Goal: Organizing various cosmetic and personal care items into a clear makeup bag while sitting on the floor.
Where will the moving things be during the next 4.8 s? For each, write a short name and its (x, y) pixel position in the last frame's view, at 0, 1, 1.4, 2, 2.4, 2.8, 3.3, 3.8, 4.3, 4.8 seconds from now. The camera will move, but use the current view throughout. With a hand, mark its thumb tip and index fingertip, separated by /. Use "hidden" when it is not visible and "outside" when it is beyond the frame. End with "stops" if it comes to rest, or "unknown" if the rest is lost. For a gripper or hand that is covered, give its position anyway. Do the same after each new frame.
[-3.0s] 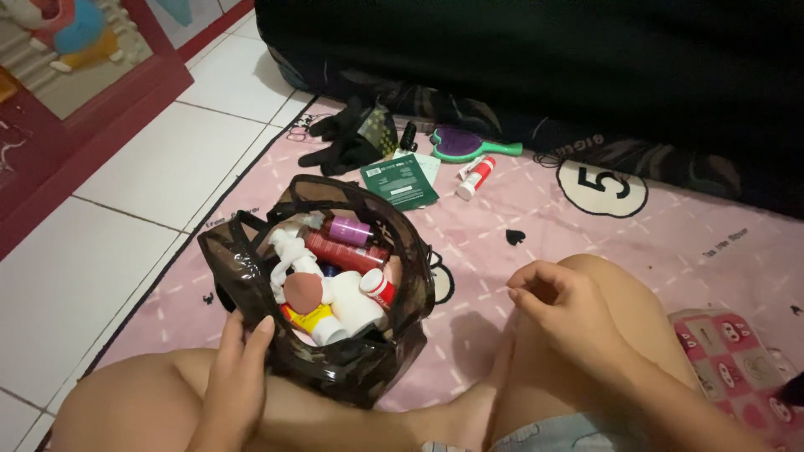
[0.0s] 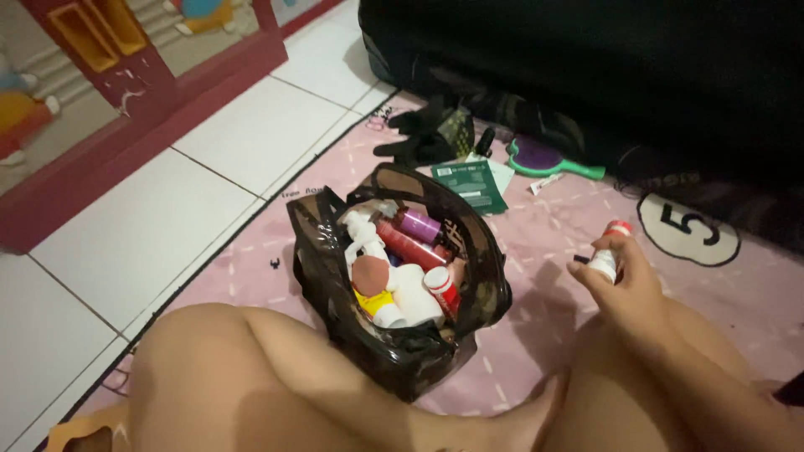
translucent black makeup bag: (400, 276) (405, 284) (413, 283) (404, 284) (408, 283) stops
red tube with white cap: (609, 251) (456, 272) (430, 291) (426, 248) (439, 242) (442, 272) (435, 275) (447, 290) (458, 304) (471, 307)
right hand: (571, 266)/(593, 246) (436, 243)/(430, 264) (426, 276)/(404, 271) (414, 264)/(405, 225) (424, 259)/(433, 224) (430, 288)/(443, 269) (439, 298)/(410, 246) (441, 323)/(438, 302) (451, 309)/(438, 293) (521, 281)/(525, 280)

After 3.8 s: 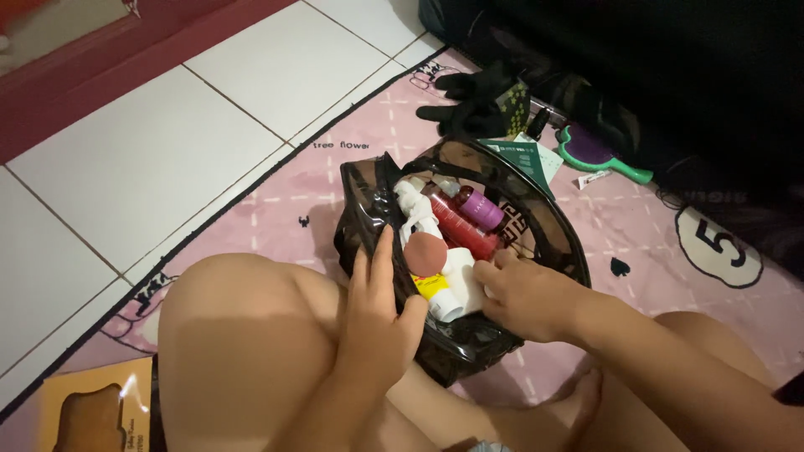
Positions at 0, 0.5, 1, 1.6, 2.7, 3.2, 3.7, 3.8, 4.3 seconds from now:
translucent black makeup bag: (459, 257) (452, 257) (452, 260) (447, 256) (368, 281) (376, 279) (384, 277) (385, 277) (449, 254)
red tube with white cap: (488, 271) (499, 289) (517, 290) stops
small white ointment tube: (592, 178) (592, 178) (592, 178) (592, 178) (592, 178) (592, 178) (630, 217) (630, 223) (649, 269)
left hand: (411, 297)/(385, 228) (409, 295)/(384, 229) (416, 295)/(385, 232) (413, 292)/(385, 232) (305, 306)/(285, 252) unknown
right hand: (487, 305)/(484, 283) (506, 294)/(492, 275) (578, 276)/(582, 276) (596, 328)/(591, 325) (651, 240)/(649, 243) (632, 227)/(633, 200) (632, 229)/(631, 212) (634, 235)/(631, 219) (646, 266)/(639, 268)

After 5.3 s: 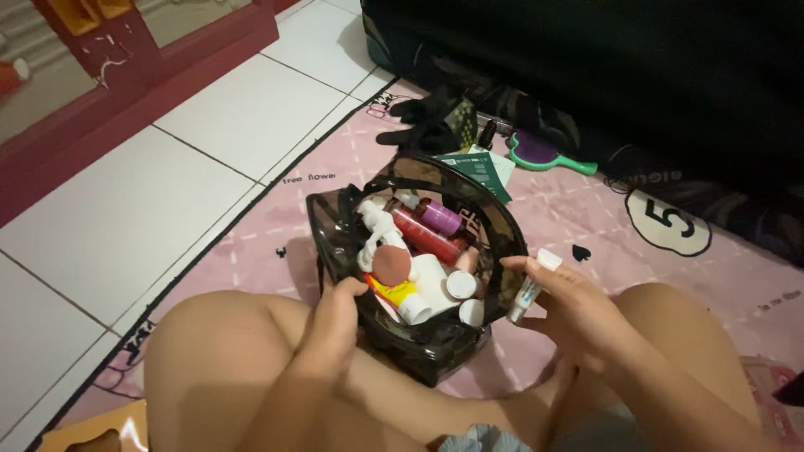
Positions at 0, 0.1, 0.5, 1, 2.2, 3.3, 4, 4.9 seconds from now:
translucent black makeup bag: (417, 266) (420, 266) (424, 273) (406, 230) (366, 226) (391, 220) (382, 218) (387, 212)
small white ointment tube: (533, 285) (536, 282) (538, 295) (520, 233) (448, 232) (502, 225) (494, 238) (426, 224)
left hand: (360, 283)/(360, 261) (361, 286)/(360, 260) (366, 296)/(359, 262) (368, 279)/(336, 248) (381, 268)/(359, 250) (338, 262)/(320, 229) (332, 254)/(334, 237) (344, 259)/(325, 226)
right hand: (533, 263)/(505, 266) (535, 262)/(505, 262) (525, 272)/(513, 284) (491, 214)/(490, 228) (434, 216)/(435, 226) (498, 225)/(493, 240) (493, 231)/(484, 246) (426, 228)/(413, 213)

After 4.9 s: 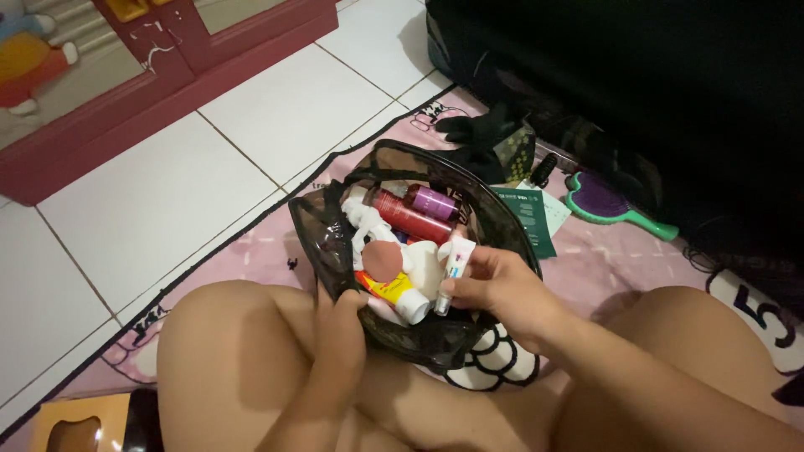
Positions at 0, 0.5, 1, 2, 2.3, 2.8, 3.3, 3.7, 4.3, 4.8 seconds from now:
translucent black makeup bag: (412, 254) (410, 254) (410, 256) (410, 258) (406, 257) (419, 258) (417, 258) (382, 265) (361, 276) (346, 284)
small white ointment tube: (454, 271) (441, 290) (448, 297) (458, 320) stops
left hand: (359, 297)/(347, 257) (356, 300)/(346, 260) (354, 299)/(340, 259) (354, 299)/(345, 262) (353, 300)/(348, 272) (369, 288)/(363, 261) (370, 286)/(366, 264) (335, 286)/(335, 277) unknown
right hand: (446, 283)/(437, 262) (441, 307)/(444, 262) (447, 298)/(460, 276) (564, 273)/(560, 280) (651, 308)/(640, 311) (647, 328)/(637, 328) (655, 293)/(649, 291) (671, 245)/(664, 243) (655, 230)/(662, 206) (572, 236)/(573, 208)

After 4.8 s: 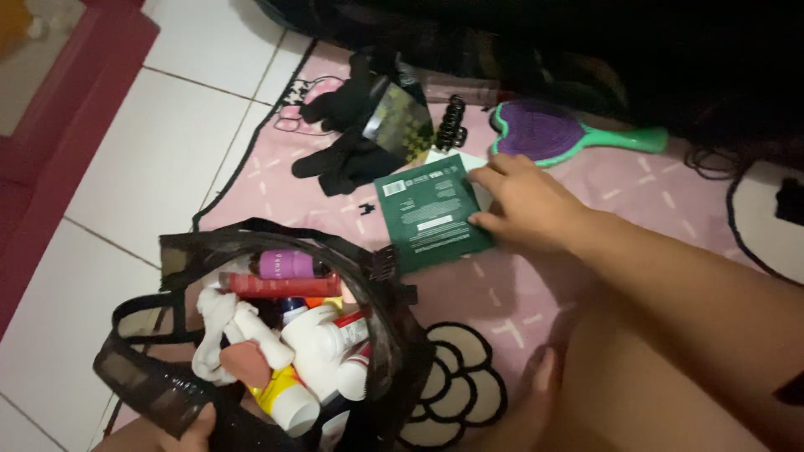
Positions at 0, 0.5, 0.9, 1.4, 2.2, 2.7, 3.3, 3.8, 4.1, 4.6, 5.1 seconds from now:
translucent black makeup bag: (266, 339) (267, 346) (288, 350) (257, 367) (265, 376) (240, 402) (222, 410) (210, 415) (204, 421) (204, 424) (239, 383)
green sachet packet: (435, 212) (438, 216) (443, 205) (498, 248) (489, 277) (201, 310) (185, 410) (208, 350) (215, 340) (214, 338) (227, 343)
left hand: (210, 409)/(212, 379) (206, 415)/(211, 385) (215, 413)/(218, 387) (192, 444)/(206, 403) outside/(193, 406) outside/(180, 420) outside/(163, 418) outside/(154, 421) outside/(147, 423) outside/(147, 427) outside/(178, 403)
right hand: (475, 220)/(469, 176) (467, 240)/(460, 169) (466, 225)/(485, 191) (531, 292)/(528, 262) (544, 357)/(535, 320) (193, 401)/(165, 359) outside (280, 407)/(217, 363) (293, 395)/(229, 349) (287, 387)/(219, 334) (345, 412)/(362, 399)

